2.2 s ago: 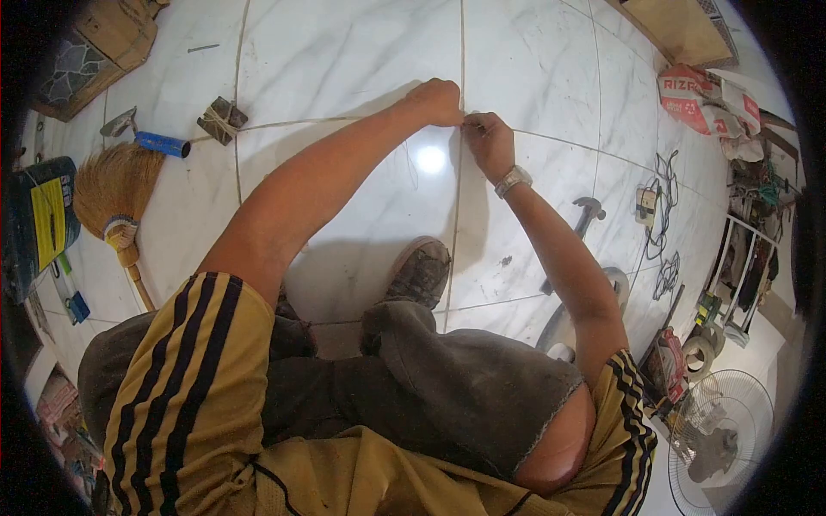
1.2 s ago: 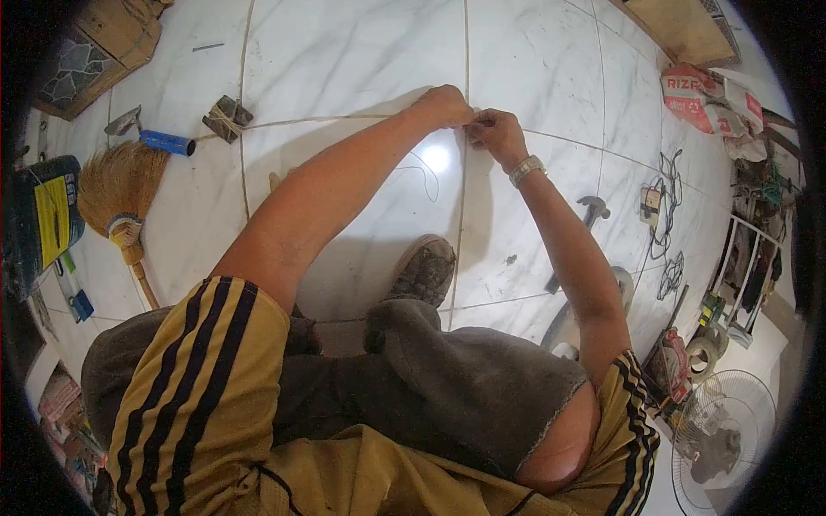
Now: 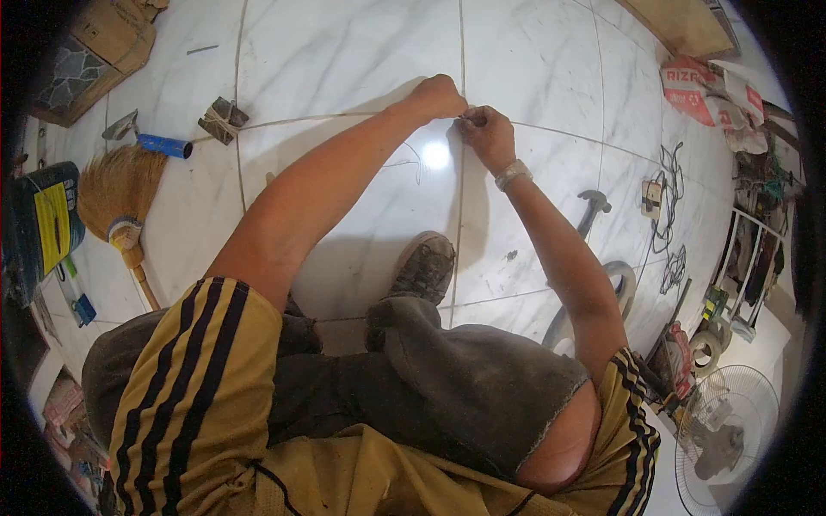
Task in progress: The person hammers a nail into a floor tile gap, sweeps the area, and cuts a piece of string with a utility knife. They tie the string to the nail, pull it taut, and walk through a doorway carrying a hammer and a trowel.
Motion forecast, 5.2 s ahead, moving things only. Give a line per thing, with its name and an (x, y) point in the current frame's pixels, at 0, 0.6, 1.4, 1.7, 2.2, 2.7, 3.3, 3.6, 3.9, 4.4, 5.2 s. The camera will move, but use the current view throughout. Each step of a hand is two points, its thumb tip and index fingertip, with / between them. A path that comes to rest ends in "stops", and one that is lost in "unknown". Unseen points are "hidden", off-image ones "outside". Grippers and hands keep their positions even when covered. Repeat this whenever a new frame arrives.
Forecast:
thin string: (414, 155) (407, 155) (405, 164) (407, 167) (408, 166) (410, 165) (411, 166) (412, 163) (414, 165) (413, 165) (416, 173)

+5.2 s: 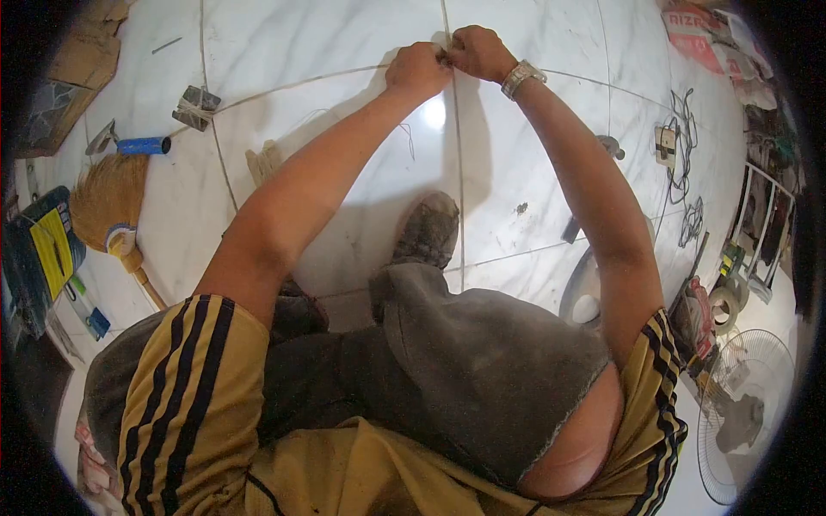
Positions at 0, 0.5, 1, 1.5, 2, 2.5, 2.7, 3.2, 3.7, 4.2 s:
thin string: (407, 128) (407, 136) (403, 134) (389, 108) (393, 109) (400, 115) (396, 115) (399, 118) (406, 120) (397, 120)
left hand: (450, 67)/(439, 60) (454, 67)/(441, 64) (445, 66)/(440, 58) (442, 47)/(437, 42) (448, 54)/(445, 49) (448, 60)/(432, 62) (448, 63)/(437, 64) (449, 59)/(443, 60) (445, 60)/(436, 59) (444, 64)/(438, 63)
right hand: (442, 56)/(459, 50) (437, 55)/(461, 63) (442, 57)/(462, 66) (451, 57)/(466, 58) (460, 58)/(465, 59) (461, 60)/(463, 63) (459, 68)/(458, 67) stops

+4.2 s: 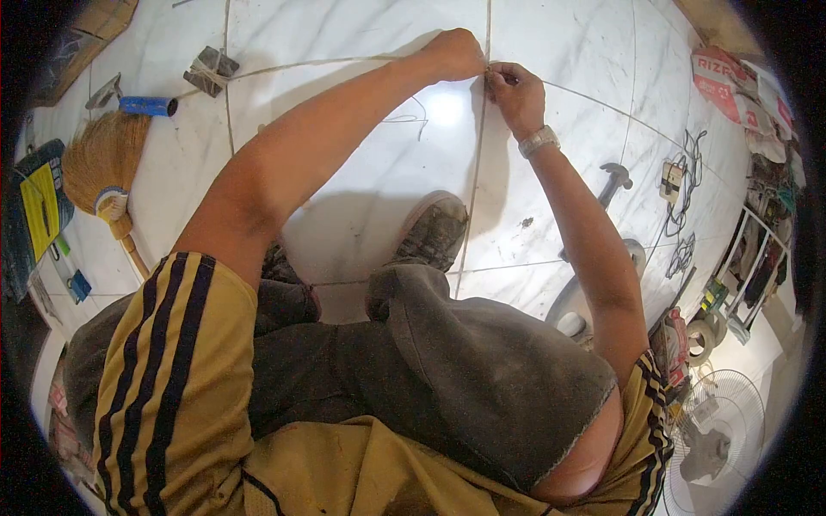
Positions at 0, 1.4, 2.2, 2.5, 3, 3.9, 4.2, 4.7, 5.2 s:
black claw hammer: (605, 196) (605, 196) (605, 196) (605, 196) (605, 196) (605, 196) (605, 196) (601, 204) (526, 142)
thin string: (421, 116) (430, 117) (404, 97) (405, 98) (410, 88) (406, 93) (412, 87) (433, 82) (421, 83)
left hand: (479, 68)/(471, 66) (476, 63)/(463, 59) (473, 47)/(465, 42) (470, 37)/(466, 34) (483, 40)/(472, 33) (467, 42)/(459, 33) (481, 45)/(470, 29) (489, 39)/(480, 24) (489, 37)/(477, 22)
right hand: (491, 73)/(491, 71) (489, 72)/(490, 68) (491, 74)/(492, 72) (488, 73)/(488, 70) (493, 75)/(493, 74) (484, 67)/(491, 70) (512, 88)/(515, 71) (598, 198)/(600, 207) (523, 158)/(510, 167)

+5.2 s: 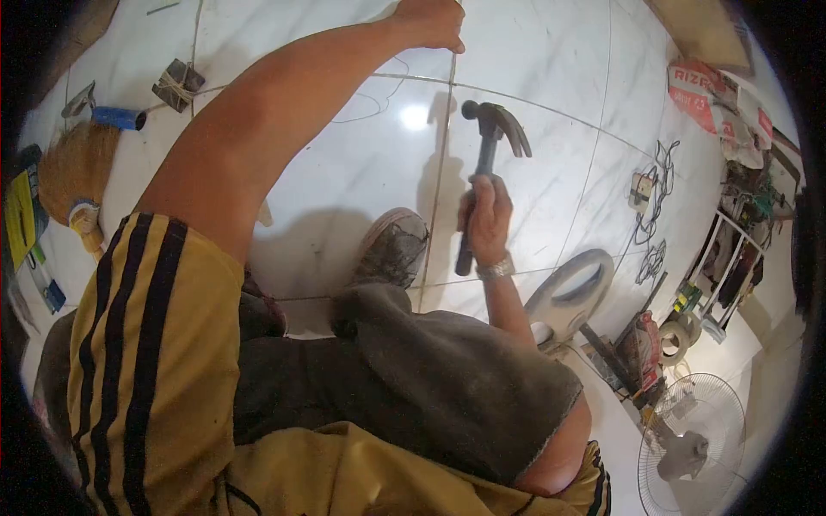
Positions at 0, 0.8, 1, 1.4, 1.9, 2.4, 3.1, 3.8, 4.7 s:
black claw hammer: (485, 161) (494, 139) (477, 126) (484, 129) (488, 136) (451, 192) (494, 152) (499, 93) (59, 109)
thin string: (385, 98) (383, 93) (375, 89) (380, 90) (379, 89) (380, 98) (361, 97) hidden hidden
left hand: (456, 51)/(444, 35) (451, 47)/(440, 31) (454, 47)/(442, 32) (456, 46)/(444, 30) (452, 49)/(444, 33) (459, 47)/(447, 32) (437, 42)/(421, 27) (340, 151)/(374, 78) (105, 84)/(105, 94)
right hand: (483, 177)/(470, 185) (482, 151)/(465, 159) (471, 140)/(456, 151) (477, 143)/(462, 153) (478, 143)/(464, 158) (442, 203)/(435, 212) (474, 160)/(468, 164) (475, 104)/(453, 118) (415, 119)/(418, 114)

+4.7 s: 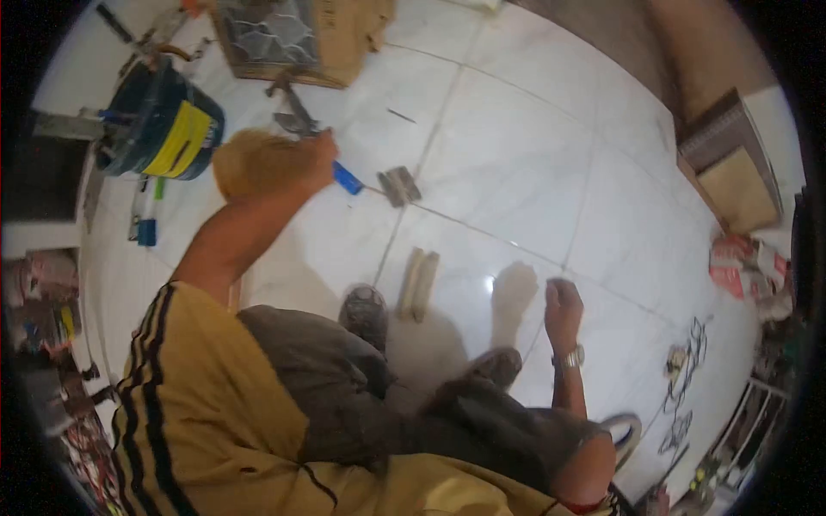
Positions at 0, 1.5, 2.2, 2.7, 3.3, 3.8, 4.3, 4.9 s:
black claw hammer: (299, 116) (429, 170) (419, 237) (487, 308) (617, 338) (578, 358) (586, 361) (584, 362)
left hand: (338, 136)/(331, 143) (437, 212)/(439, 200) (417, 271)/(410, 262) (471, 355)/(463, 338) (471, 325)/(476, 323) (455, 337)/(455, 332) (417, 308)/(423, 301) (346, 179)/(349, 153)
right hand: (552, 286)/(552, 283) (489, 269)/(491, 260) (478, 252)/(481, 245) (489, 317)/(475, 301) (618, 329)/(624, 327) (578, 350)/(584, 349) (583, 355)/(587, 356) (583, 354)/(589, 358)

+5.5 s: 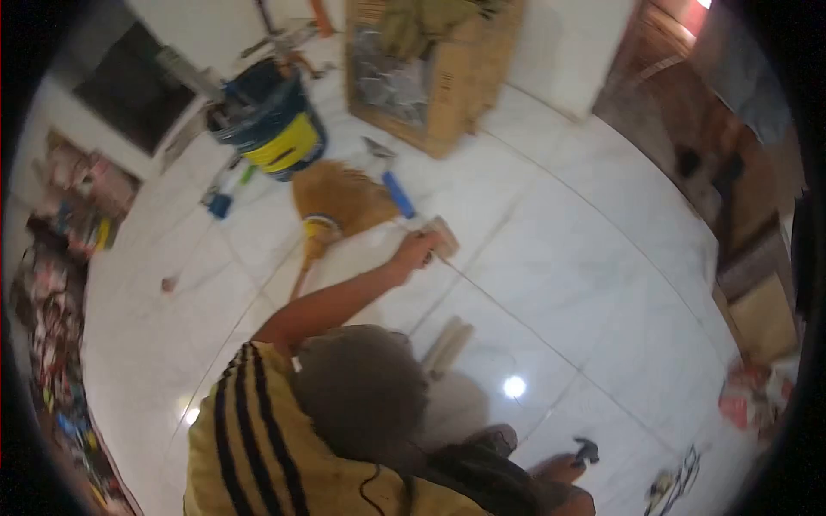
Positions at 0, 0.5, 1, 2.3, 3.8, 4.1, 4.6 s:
black claw hammer: (573, 464) (570, 467) (567, 466) (582, 439) (624, 423) (650, 419) hidden
dark block wrapped with twine: (439, 239) (416, 198) (414, 161) stops
pale wooden sticks: (447, 347) (447, 347) (446, 343) (384, 227) (423, 244) (347, 103) hidden
left hand: (438, 234)/(438, 243) (418, 193)/(419, 204) (455, 351)/(465, 311) (404, 227)/(406, 222) (419, 165)/(429, 164) (365, 94)/(378, 101) unknown
right hand: (575, 456)/(579, 457) (572, 457)/(582, 459) (577, 451)/(579, 460) (603, 409)/(602, 414) (622, 401)/(616, 406) (643, 424)/(640, 416) outside/(688, 481)

